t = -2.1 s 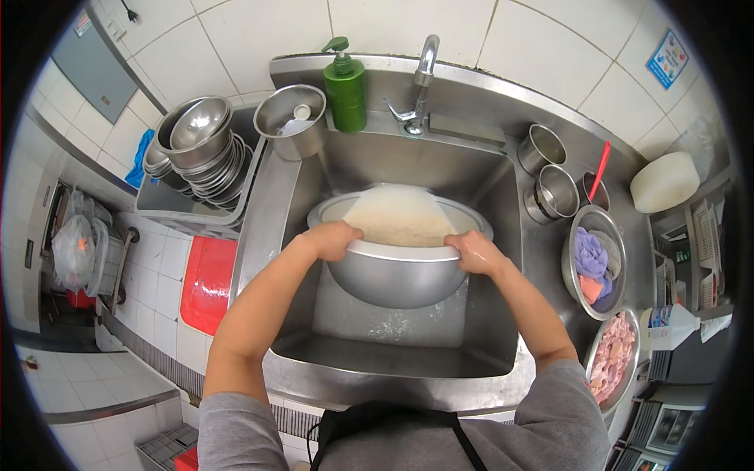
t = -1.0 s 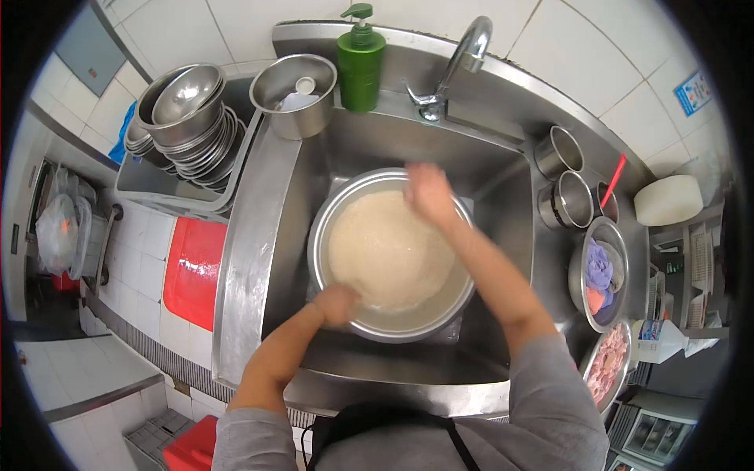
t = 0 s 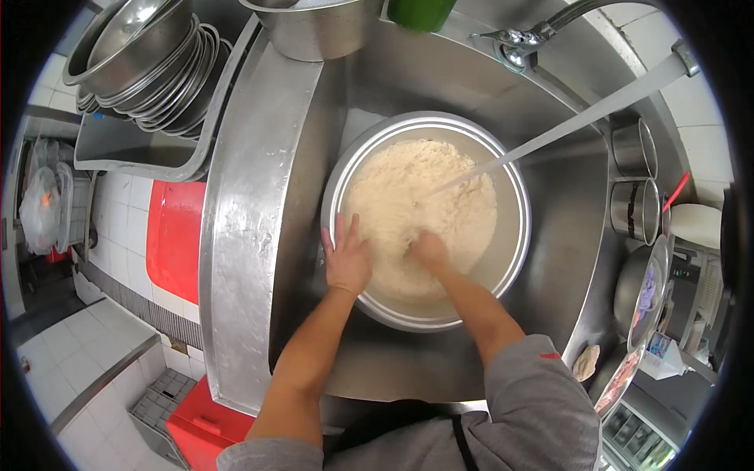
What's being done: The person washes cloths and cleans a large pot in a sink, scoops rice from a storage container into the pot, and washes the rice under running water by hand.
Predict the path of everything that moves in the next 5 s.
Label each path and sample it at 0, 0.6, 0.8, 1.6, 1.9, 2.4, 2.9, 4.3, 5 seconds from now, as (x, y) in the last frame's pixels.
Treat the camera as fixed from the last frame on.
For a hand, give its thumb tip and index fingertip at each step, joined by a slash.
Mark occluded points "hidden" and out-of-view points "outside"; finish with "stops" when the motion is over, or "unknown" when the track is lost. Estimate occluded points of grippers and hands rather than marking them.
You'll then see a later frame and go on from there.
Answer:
right hand: (415, 237)/(421, 232) (375, 256)/(369, 231) (407, 236)/(391, 211) (458, 238)/(476, 240) (442, 208)/(426, 211) (370, 233)/(377, 200) (392, 207)/(406, 190) (405, 226)/(407, 218) (401, 263)/(403, 248)

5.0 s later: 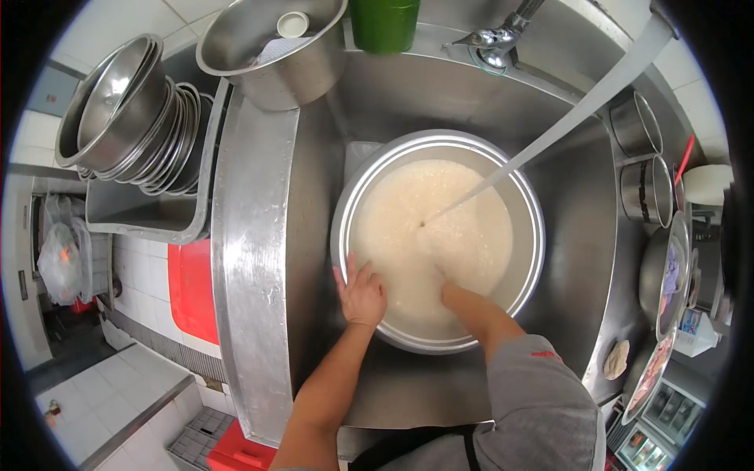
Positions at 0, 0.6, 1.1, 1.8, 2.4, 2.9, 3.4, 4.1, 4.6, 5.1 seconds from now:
large metal pot of rice: (437, 240) (439, 243) (437, 244) (441, 244) (443, 244) (445, 248) (454, 313) (530, 365) (451, 250) (443, 274)
left hand: (378, 286)/(378, 279) (378, 285)/(377, 277) (378, 285)/(376, 277) (380, 285)/(378, 278) (378, 284)/(377, 277) (379, 285)/(377, 278) (382, 291)/(380, 274) (494, 151)/(494, 144) (364, 263)/(336, 259) (361, 318)/(344, 321)
right hand: (420, 285)/(420, 270) (439, 207)/(453, 181) (443, 255)/(436, 267) (389, 271)/(392, 240) (425, 245)/(411, 228) (477, 234)/(496, 213) (442, 223)/(441, 222) (514, 229)/(496, 212) (514, 183)/(526, 176) (518, 216)/(531, 218)

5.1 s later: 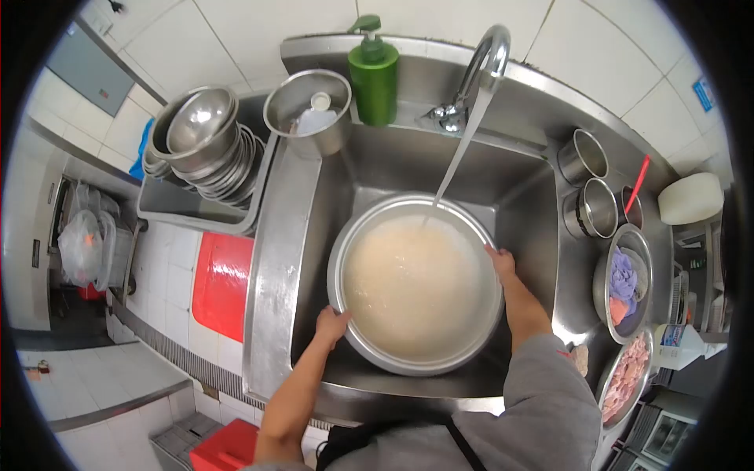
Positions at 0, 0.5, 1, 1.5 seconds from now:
large metal pot of rice: (416, 284) (421, 312) outside outside
left hand: (350, 310)/(338, 314) (328, 351)/(319, 343) (159, 469)/(171, 462) outside/(130, 466)
right hand: (486, 246)/(501, 250) (533, 244)/(533, 247) (488, 289)/(471, 297) (300, 356)/(302, 355)

